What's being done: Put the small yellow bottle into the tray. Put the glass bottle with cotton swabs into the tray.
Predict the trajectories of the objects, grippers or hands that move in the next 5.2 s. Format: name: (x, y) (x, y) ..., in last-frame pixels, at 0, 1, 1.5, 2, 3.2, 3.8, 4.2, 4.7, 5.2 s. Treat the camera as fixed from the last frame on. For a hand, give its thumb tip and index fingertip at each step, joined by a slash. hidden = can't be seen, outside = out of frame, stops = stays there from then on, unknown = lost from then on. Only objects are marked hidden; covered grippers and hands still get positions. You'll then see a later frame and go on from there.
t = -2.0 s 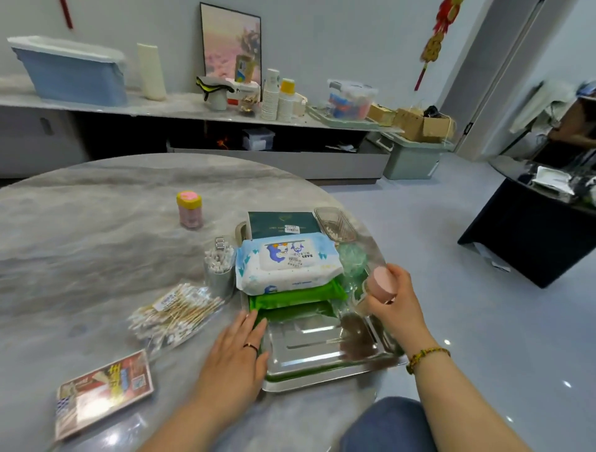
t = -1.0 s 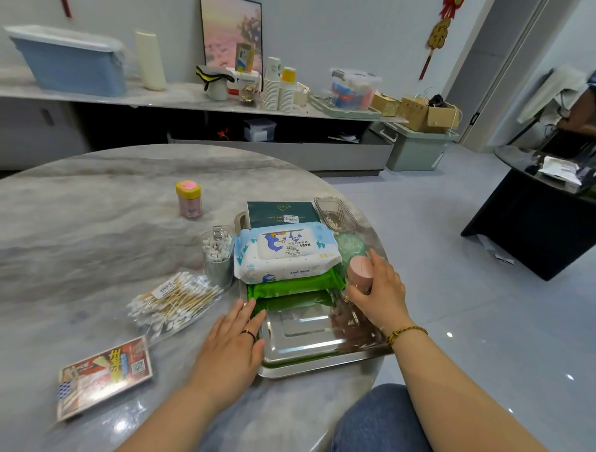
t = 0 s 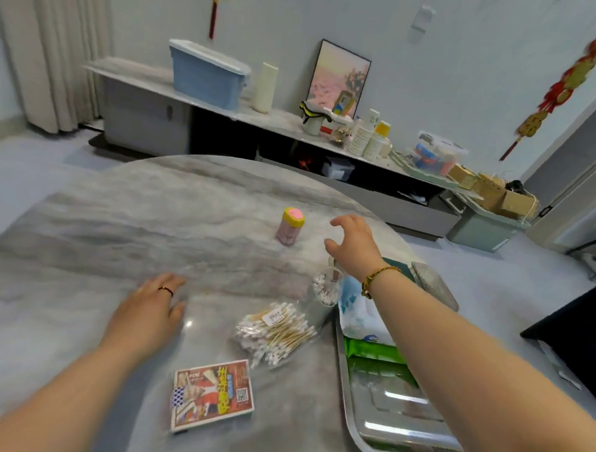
small bottle with yellow flower lid: (290, 226) (284, 233) (317, 201) (440, 271) (379, 361) stops
clear jar of cotton swabs: (322, 296) (322, 296) (322, 296) (322, 296) (322, 296) (322, 296) (320, 291) (315, 274) (311, 266)
plastic bag of cotton swabs: (276, 332) (276, 332) (276, 332) (276, 332) (276, 332) (276, 332) (276, 326) (239, 305) (243, 301)
left hand: (184, 297)/(185, 273) (200, 285)/(196, 260) (199, 291)/(196, 268) (258, 316)/(260, 291) (324, 394)/(289, 405) (279, 351)/(271, 313) (253, 345)/(254, 311) (210, 319)/(209, 292) (237, 311)/(233, 276)
right hand: (326, 237)/(331, 220) (285, 230)/(288, 217) (315, 200)/(319, 176) (436, 268)/(443, 236) (386, 368)/(375, 330) (358, 324)/(377, 288) (305, 312)/(339, 283) (283, 285)/(334, 268) (289, 273)/(315, 267)

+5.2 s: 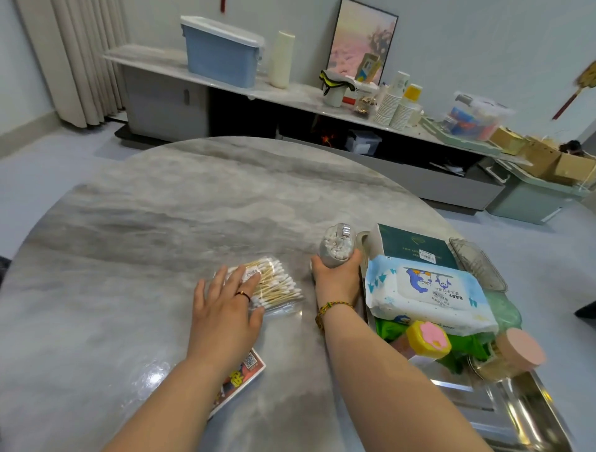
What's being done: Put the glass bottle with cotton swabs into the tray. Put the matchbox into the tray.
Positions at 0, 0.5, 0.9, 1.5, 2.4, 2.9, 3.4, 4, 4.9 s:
clear jar of cotton swabs: (337, 246) (331, 252) (421, 281) (501, 373) (446, 352) (464, 361) stops
red printed matchbox: (235, 378) (235, 378) (235, 378) (235, 378) (235, 378) (235, 378) (240, 386) (269, 360) (560, 440)
left hand: (261, 294)/(255, 259) (263, 287)/(263, 252) (304, 319)/(300, 277) (387, 377)/(367, 336) (385, 374)/(368, 333) (393, 380)/(384, 352) (268, 364)/(263, 321) (273, 382)/(274, 308) (414, 408)/(390, 340)
right hand: (313, 254)/(342, 247) (311, 252)/(328, 242) (412, 306)/(405, 271) (480, 386)/(499, 340) (471, 369)/(465, 353) (499, 368)/(497, 375) (359, 367)/(348, 349) (277, 338)/(281, 328) (561, 409)/(544, 408)

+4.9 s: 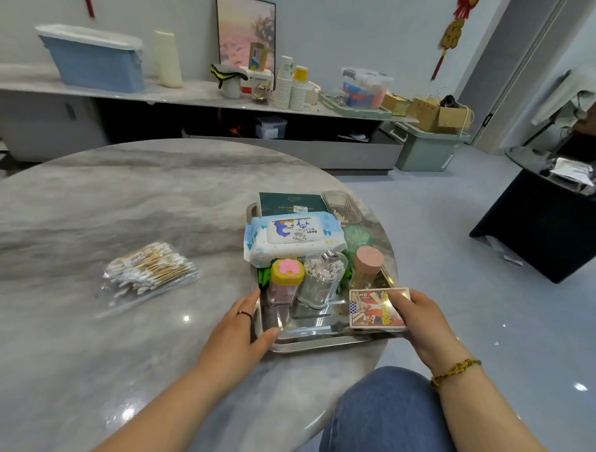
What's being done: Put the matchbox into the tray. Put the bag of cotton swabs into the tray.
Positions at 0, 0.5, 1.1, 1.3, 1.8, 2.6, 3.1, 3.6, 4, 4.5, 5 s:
red printed matchbox: (379, 309) (366, 307) (360, 311) stops
plastic bag of cotton swabs: (149, 271) (149, 271) (149, 271) (149, 271) (149, 271) (144, 266) (156, 267) (166, 282) (225, 290) (316, 310) (307, 315)
left hand: (278, 322)/(259, 279) (273, 317)/(260, 281) (273, 318)/(260, 279) (274, 317)/(265, 283) (175, 298)/(180, 270) (133, 290)/(116, 248) (136, 298)/(129, 247) (125, 264)/(124, 272) (191, 249)/(193, 261) (284, 299)/(284, 304) (277, 296)/(273, 303)
right hand: (385, 290)/(376, 294) (372, 285)/(374, 285) (357, 307)/(359, 290) (357, 305)/(359, 292) (308, 263)/(303, 259) (192, 266)/(171, 249) (182, 264)/(177, 261) (204, 246)/(201, 246) (243, 302)/(233, 279) (336, 300)/(336, 296) (324, 299)/(342, 303)

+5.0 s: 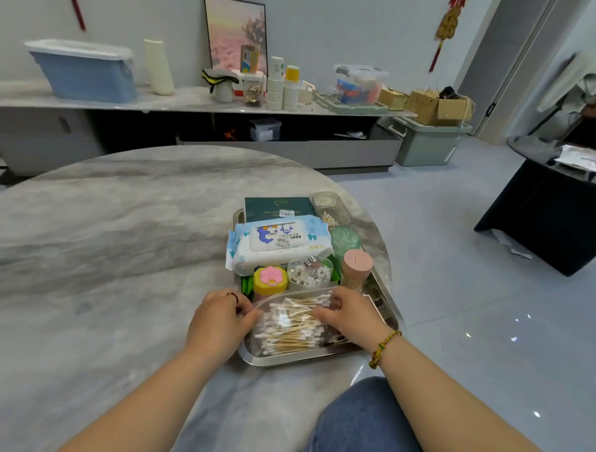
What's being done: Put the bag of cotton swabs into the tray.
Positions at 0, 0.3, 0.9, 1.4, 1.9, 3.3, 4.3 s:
small bottle with pink lid: (355, 269) (355, 269) (355, 269) (312, 263) (169, 257) (36, 254) (11, 240)
small bottle with yellow flower lid: (270, 282) (270, 282) (270, 282) (223, 274) (44, 273) outside outside
clear jar of cotton swabs: (309, 275) (309, 275) (309, 275) (265, 265) (99, 261) outside outside
red printed matchbox: (352, 318) (352, 318) (352, 318) (311, 305) (160, 302) (19, 303) outside
plastic bag of cotton swabs: (292, 323) (291, 323) (291, 323) (247, 310) (74, 314) outside outside
stainless steel tray: (305, 279) (305, 279) (305, 278) (265, 267) (114, 268) outside outside
left hand: (259, 305)/(252, 314) (235, 290)/(227, 282) (245, 299)/(239, 290) (200, 288)/(196, 281) (30, 296)/(16, 300) outside outside
right hand: (308, 307)/(327, 310) (340, 285)/(335, 281) (385, 294)/(376, 277) (337, 285)/(328, 272) (190, 281)/(188, 272) (61, 301)/(72, 262) (91, 284)/(93, 264)

